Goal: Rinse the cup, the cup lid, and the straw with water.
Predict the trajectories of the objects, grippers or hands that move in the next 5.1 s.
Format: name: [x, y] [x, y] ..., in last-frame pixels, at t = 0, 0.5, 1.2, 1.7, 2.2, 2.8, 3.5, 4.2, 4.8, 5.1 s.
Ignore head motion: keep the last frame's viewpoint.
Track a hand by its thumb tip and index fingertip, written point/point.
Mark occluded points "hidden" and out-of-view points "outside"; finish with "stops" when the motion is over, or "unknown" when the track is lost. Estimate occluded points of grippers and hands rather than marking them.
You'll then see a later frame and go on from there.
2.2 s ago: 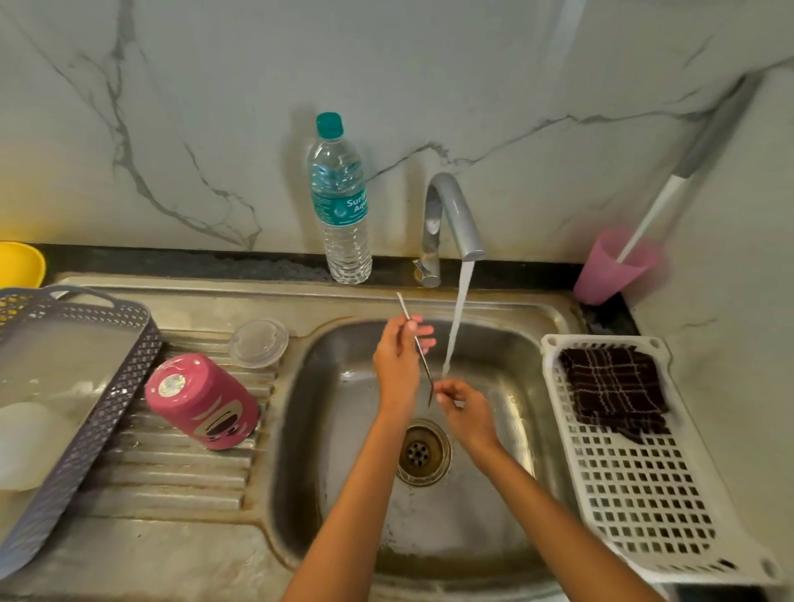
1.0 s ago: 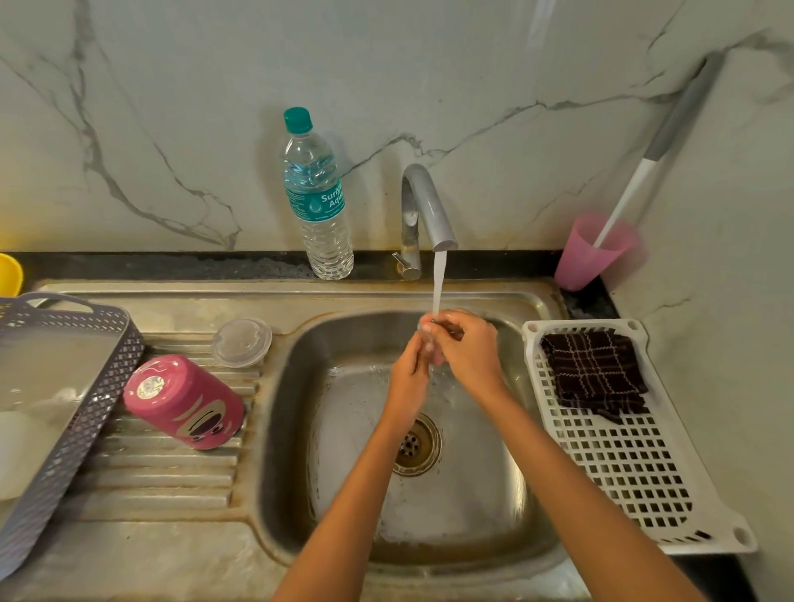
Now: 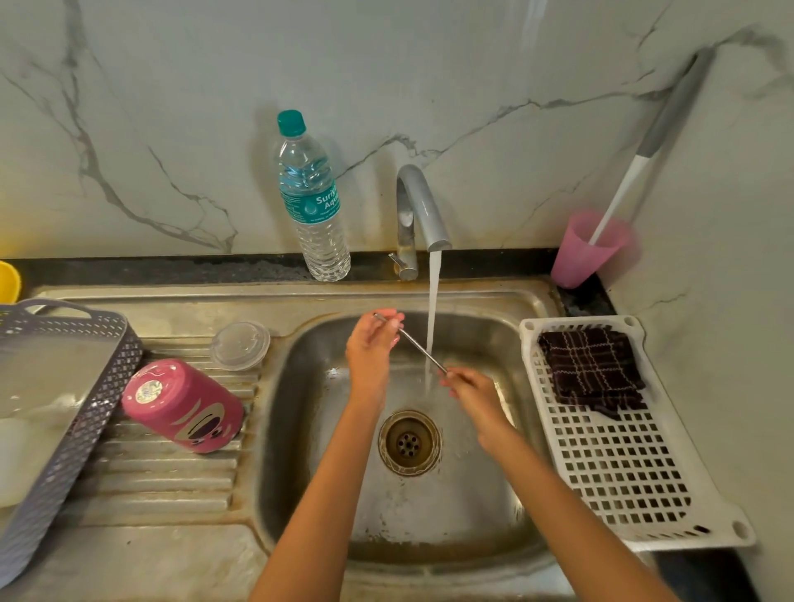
bent metal straw: [416, 344] [428, 366] [427, 367] [419, 338] [411, 342] [403, 352] [295, 297] [266, 305] stops
left hand: [395, 324]/[397, 315] [430, 339]/[439, 329] [436, 327]/[446, 320] [416, 313]/[421, 303] [402, 311]/[405, 301] [379, 304]/[379, 298] [311, 380]/[329, 381] [341, 373]/[357, 374] [394, 350]/[405, 344] [393, 345]/[404, 341]
right hand: [446, 376]/[439, 372] [428, 408]/[420, 400] [425, 392]/[417, 383] [423, 353]/[416, 355] [426, 364]/[417, 373] [434, 392]/[424, 398] [321, 303]/[319, 304] [336, 330]/[333, 321] [424, 302]/[420, 297] [392, 267]/[393, 260]

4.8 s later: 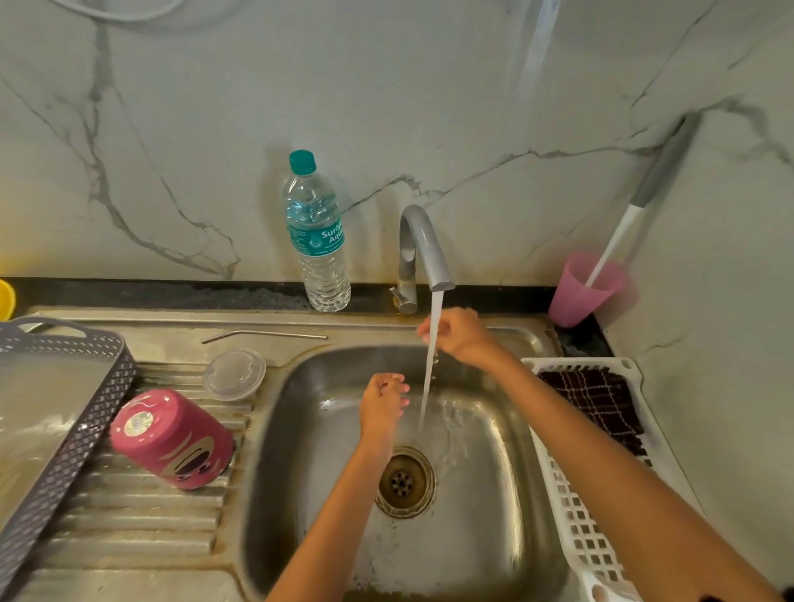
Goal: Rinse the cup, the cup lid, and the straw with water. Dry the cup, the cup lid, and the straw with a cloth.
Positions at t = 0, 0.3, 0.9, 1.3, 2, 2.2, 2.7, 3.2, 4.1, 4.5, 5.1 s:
pink steel-rimmed cup: [172, 439] [172, 439] [172, 439] [172, 439] [172, 439] [172, 439] [284, 400] [441, 415] [437, 427] [434, 436] [426, 413]
dark checked cloth: [599, 403] [599, 403] [599, 403] [599, 403] [599, 403] [599, 403] [599, 403] [587, 406] [505, 397] [450, 400] [459, 384]
left hand: [392, 384]/[403, 379] [391, 380]/[402, 376] [391, 382]/[402, 378] [386, 396]/[392, 395] [230, 452]/[181, 482] [222, 437]/[121, 458] [323, 407]/[260, 375] [471, 424]/[431, 381] [430, 399]/[448, 408] [427, 404]/[450, 407] [423, 381]/[434, 387]
right hand: [423, 337]/[420, 332] [393, 301]/[394, 294] [411, 302]/[409, 294] [434, 400]/[425, 395] [363, 433]/[358, 430] [362, 439]/[357, 436] [395, 432]/[390, 429] [543, 398]/[571, 384] [506, 410]/[503, 367] [442, 400]/[437, 365] [449, 381]/[449, 347]

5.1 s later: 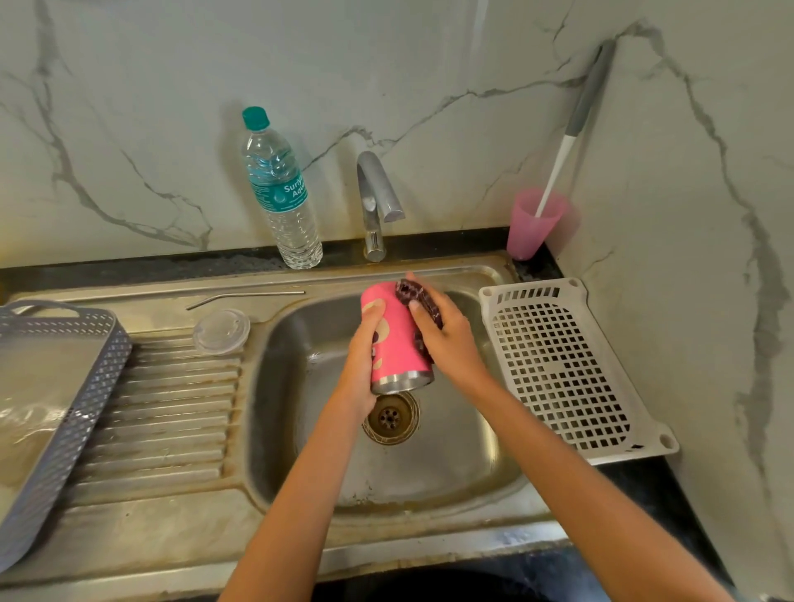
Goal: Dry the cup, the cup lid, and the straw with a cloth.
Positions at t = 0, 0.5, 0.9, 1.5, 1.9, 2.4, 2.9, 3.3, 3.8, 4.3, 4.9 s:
pink steel-rimmed cup: [396, 338] [379, 326] [389, 331] [362, 327] [369, 335] [385, 347] [375, 351] [370, 346] [371, 347] [364, 351] [373, 362]
dark checked cloth: [421, 308] [415, 319] [411, 302] [381, 338] [398, 315] [396, 303] [386, 319] [390, 336] [393, 309] [382, 306] [378, 324]
left hand: [388, 308]/[402, 316] [374, 290]/[371, 302] [381, 299]/[392, 307] [363, 293]/[369, 310] [359, 305]/[365, 315] [373, 310]/[397, 318] [356, 316]/[387, 322] [352, 314]/[384, 326] [352, 312]/[380, 320] [347, 317]/[376, 319] [357, 330]/[383, 334]
right hand: [410, 303]/[408, 276] [402, 306]/[401, 290] [402, 294]/[400, 265] [377, 350]/[364, 315] [386, 308]/[388, 288] [388, 299]/[388, 269] [379, 315]/[374, 288] [387, 345]/[380, 313] [381, 304]/[383, 286] [374, 304]/[370, 280] [374, 327]/[364, 298]

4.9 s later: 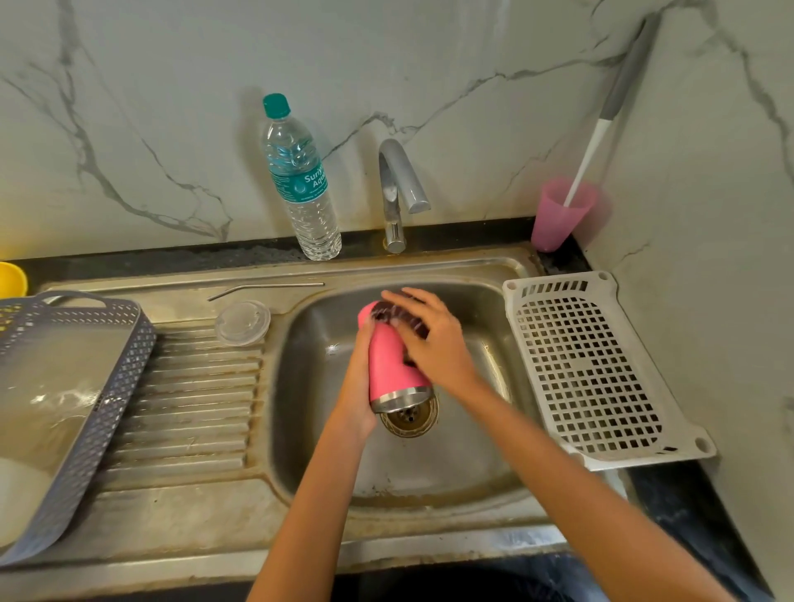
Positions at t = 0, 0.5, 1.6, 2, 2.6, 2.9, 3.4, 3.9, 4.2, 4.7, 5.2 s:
pink steel-rimmed cup: [395, 356] [393, 350] [361, 332] [386, 327] [381, 324] [383, 327] [385, 334] [377, 329] [399, 339] [381, 340] [310, 340]
dark checked cloth: [401, 319] [409, 309] [411, 340] [415, 294] [422, 321] [416, 316] [409, 327] [425, 331] [431, 313] [417, 322] [405, 361]
left hand: [379, 324]/[406, 329] [376, 315]/[402, 322] [338, 304]/[375, 311] [376, 297]/[388, 305] [411, 338]/[377, 282] [411, 347]/[378, 288] [412, 358]/[380, 303] [401, 313]/[361, 291] [400, 318]/[385, 305] [378, 315]/[387, 321] [336, 332]/[276, 308]
right hand: [397, 321]/[387, 291] [401, 308]/[393, 280] [399, 337]/[393, 314] [401, 288]/[405, 269] [426, 325]/[407, 293] [413, 320]/[397, 290] [412, 333]/[401, 301] [415, 313]/[411, 295] [410, 297]/[405, 285] [407, 309]/[401, 296] [396, 339]/[390, 327]

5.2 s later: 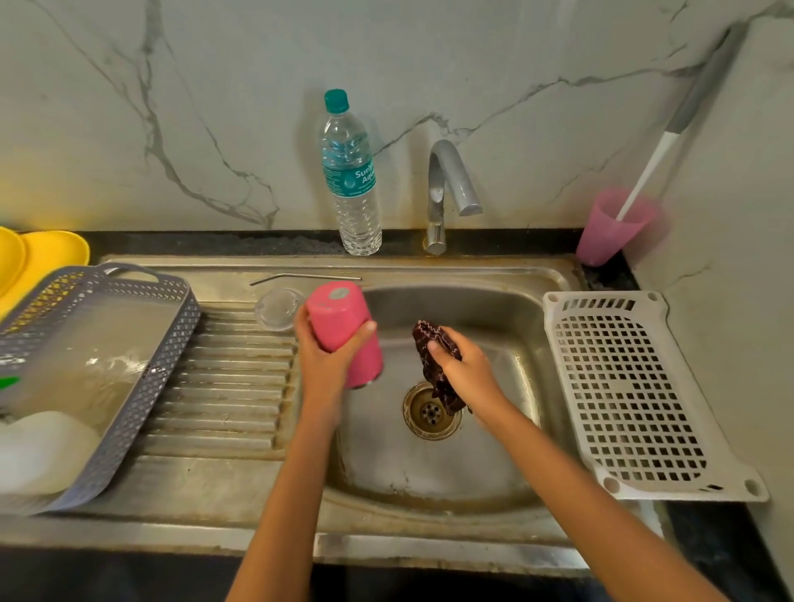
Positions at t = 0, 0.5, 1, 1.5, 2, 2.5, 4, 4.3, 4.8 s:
pink steel-rimmed cup: [346, 333] [229, 355] stops
clear round cup lid: [279, 308] [279, 308] [279, 308] [279, 308] [286, 306] [386, 348] [401, 379] [417, 386] [398, 373]
dark checked cloth: [438, 362] [430, 355] [427, 359] [435, 355] [446, 354] [457, 350] [430, 384] [433, 360] [437, 364]
left hand: [374, 327]/[317, 298] [263, 349]/[184, 338] [268, 374]/[202, 360] [310, 293]/[249, 293] [309, 296]/[255, 300] [391, 319]/[372, 337] [386, 349]/[416, 353] [398, 356]/[423, 359] [375, 343]/[395, 351]
right hand: [431, 340]/[426, 327] [419, 331]/[419, 317] [416, 333]/[421, 323] [423, 330]/[426, 320] [440, 328]/[440, 319] [436, 341]/[449, 320] [425, 392]/[415, 357] [426, 370]/[415, 339] [425, 362]/[420, 331]

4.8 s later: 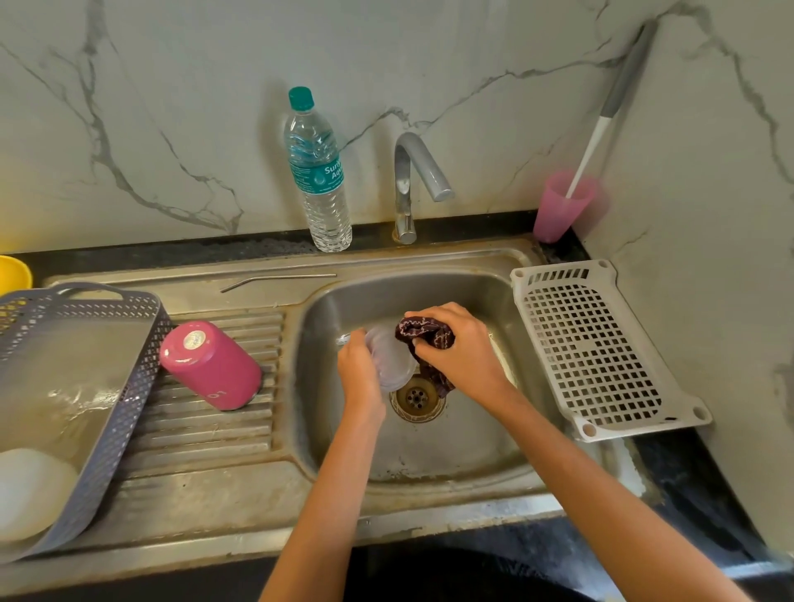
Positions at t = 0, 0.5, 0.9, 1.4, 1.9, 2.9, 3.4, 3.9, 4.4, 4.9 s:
clear round cup lid: [388, 357] [386, 359] [366, 363] [364, 368] [363, 344] [384, 354] [388, 358] [369, 341] [380, 365] [381, 357]
dark checked cloth: [427, 343] [408, 329] [385, 352] [390, 370] [402, 368] [410, 334] [409, 336] [419, 358] [390, 346] [426, 360]
left hand: [363, 332]/[383, 337] [360, 330]/[389, 332] [328, 317]/[390, 326] [359, 336]/[393, 344] [339, 339]/[372, 329] [371, 326]/[394, 329] [374, 327]/[393, 327] [342, 330]/[361, 331] [371, 337]/[398, 332] [360, 318]/[375, 332]
right hand: [415, 343]/[407, 314] [398, 326]/[395, 298] [383, 366]/[368, 339] [394, 386]/[372, 370] [397, 379]/[386, 360] [400, 335]/[393, 310] [401, 340]/[391, 314] [408, 353]/[407, 332] [387, 352]/[375, 324] [394, 353]/[406, 330]

